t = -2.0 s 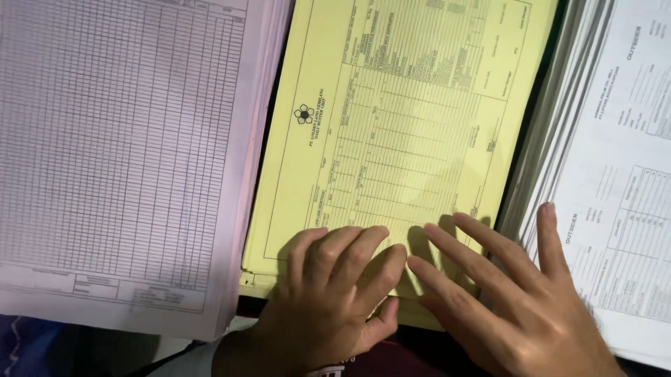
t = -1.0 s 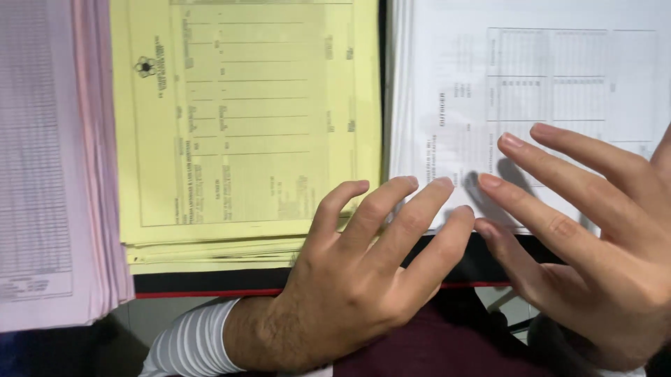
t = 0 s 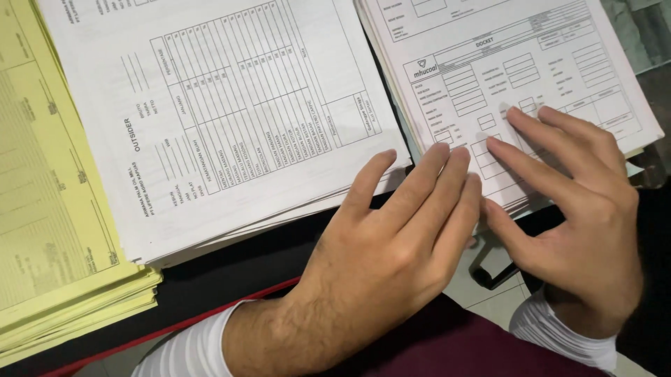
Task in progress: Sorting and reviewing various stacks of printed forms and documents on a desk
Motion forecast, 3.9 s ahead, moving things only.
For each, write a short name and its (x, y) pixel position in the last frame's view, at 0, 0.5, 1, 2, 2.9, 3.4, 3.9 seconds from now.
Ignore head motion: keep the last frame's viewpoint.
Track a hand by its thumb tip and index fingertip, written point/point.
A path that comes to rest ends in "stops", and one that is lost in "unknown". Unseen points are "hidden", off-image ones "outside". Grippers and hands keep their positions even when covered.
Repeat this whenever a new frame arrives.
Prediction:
white docket form sheet: (493, 34) (493, 34) (493, 34) (500, 5) (488, 15) (458, 28) (335, 67)
left hand: (468, 216)/(466, 183) (461, 182)/(469, 163) (453, 169)/(457, 166) (479, 199)/(459, 164) (480, 169)/(475, 164) (477, 196)/(478, 205) (221, 363)/(283, 299)
right hand: (483, 189)/(490, 143) (478, 177)/(493, 134) (469, 182)/(480, 136) (470, 201)/(476, 149) (515, 175)/(498, 150) unknown

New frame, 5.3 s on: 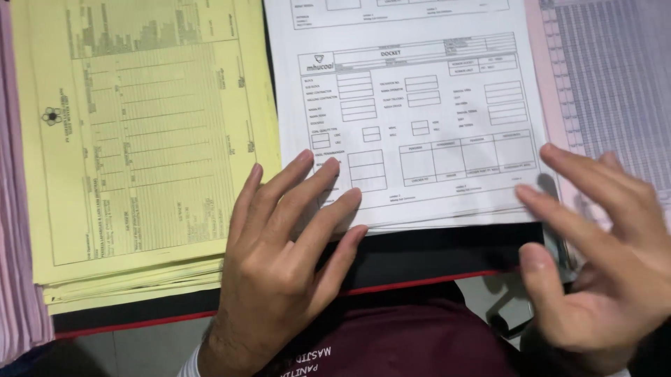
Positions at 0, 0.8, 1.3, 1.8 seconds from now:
pink grid form sheet: (613, 68) (613, 68) (613, 68) outside
left hand: (361, 223)/(355, 199) (364, 211)/(359, 212) (535, 264)/(512, 234) outside
right hand: (529, 238)/(527, 192) (569, 218)/(581, 148) (579, 223)/(588, 156) (665, 203)/outside

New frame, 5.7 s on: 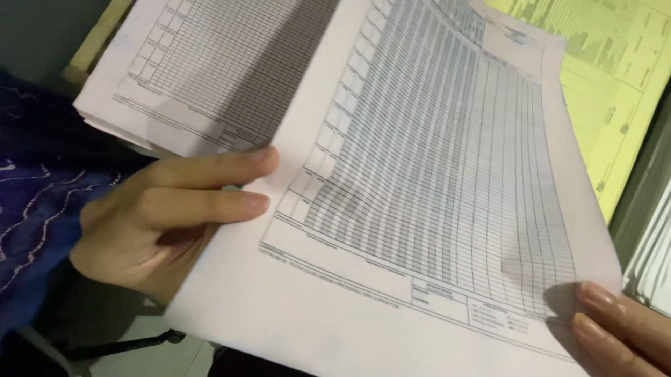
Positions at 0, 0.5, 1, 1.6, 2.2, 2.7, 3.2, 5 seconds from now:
pink grid form sheet: (419, 162) (351, 86) (355, 77) (348, 68) (334, 87) stops
left hand: (264, 258)/(246, 196) (236, 275)/(217, 218) (303, 241)/(299, 193) (307, 248)/(302, 196) (345, 291)/(327, 214) (329, 290)/(322, 223) (327, 230)/(318, 216) (390, 212)/(348, 157)

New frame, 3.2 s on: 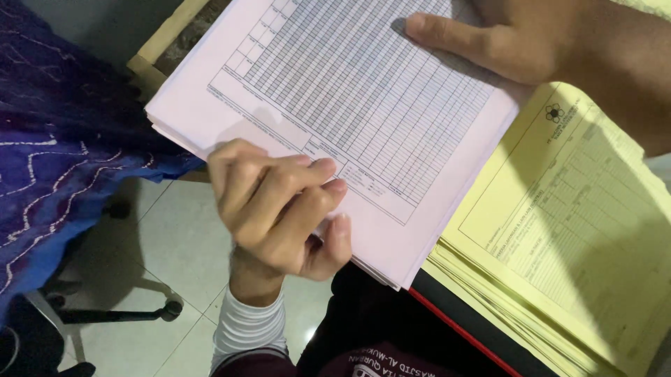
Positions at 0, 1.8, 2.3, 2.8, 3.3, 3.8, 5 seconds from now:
left hand: (341, 216)/(334, 196) (412, 206)/(377, 138) outside outside outside outside outside
right hand: (415, 25)/(410, 28) outside/(638, 276) unknown

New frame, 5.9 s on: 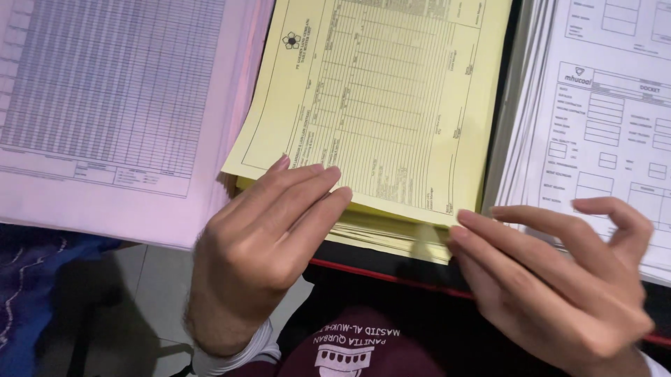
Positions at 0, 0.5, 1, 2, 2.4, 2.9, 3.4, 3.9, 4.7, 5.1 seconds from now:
left hand: (338, 193)/(343, 197) (406, 199)/(384, 118) (396, 191)/(363, 105) (395, 188)/(362, 103) (394, 184)/(363, 101) (395, 187)/(366, 103) (395, 190)/(382, 113) (404, 180)/(391, 129) (618, 279)/(609, 233) (623, 323)/(636, 269)
right hand: (456, 228)/(456, 233) (461, 261)/(445, 203) (401, 143)/(382, 50) (386, 126)/outside (405, 193)/(345, 43) unknown

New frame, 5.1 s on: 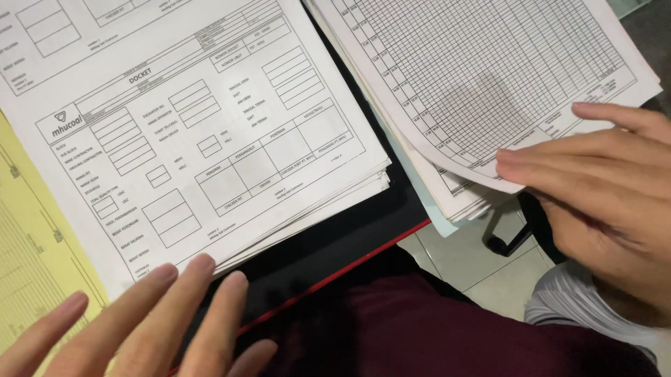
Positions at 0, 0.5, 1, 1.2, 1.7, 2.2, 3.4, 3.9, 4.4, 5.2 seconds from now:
white grid form sheet: (482, 47) (494, 42) (476, 36) (467, 44) (479, 26) (249, 116) (107, 81) (110, 99) stops
left hand: (265, 324)/(230, 278) (488, 189)/(476, 235) (494, 176)/(470, 204) (442, 210)/(472, 218) (513, 198)/(506, 250) outside (99, 302)/(80, 310) (146, 304)/(80, 273) (232, 255)/(176, 199) (217, 258)/(178, 198)
right hand: (526, 169)/(501, 167) (528, 180)/(512, 177) (518, 211)/(536, 162) (524, 220)/(537, 157) (565, 223)/(558, 147) (482, 231)/(450, 177) (300, 191)/(238, 168) (257, 231)/(231, 190) (234, 246)/(207, 196) (280, 243)/(240, 199)

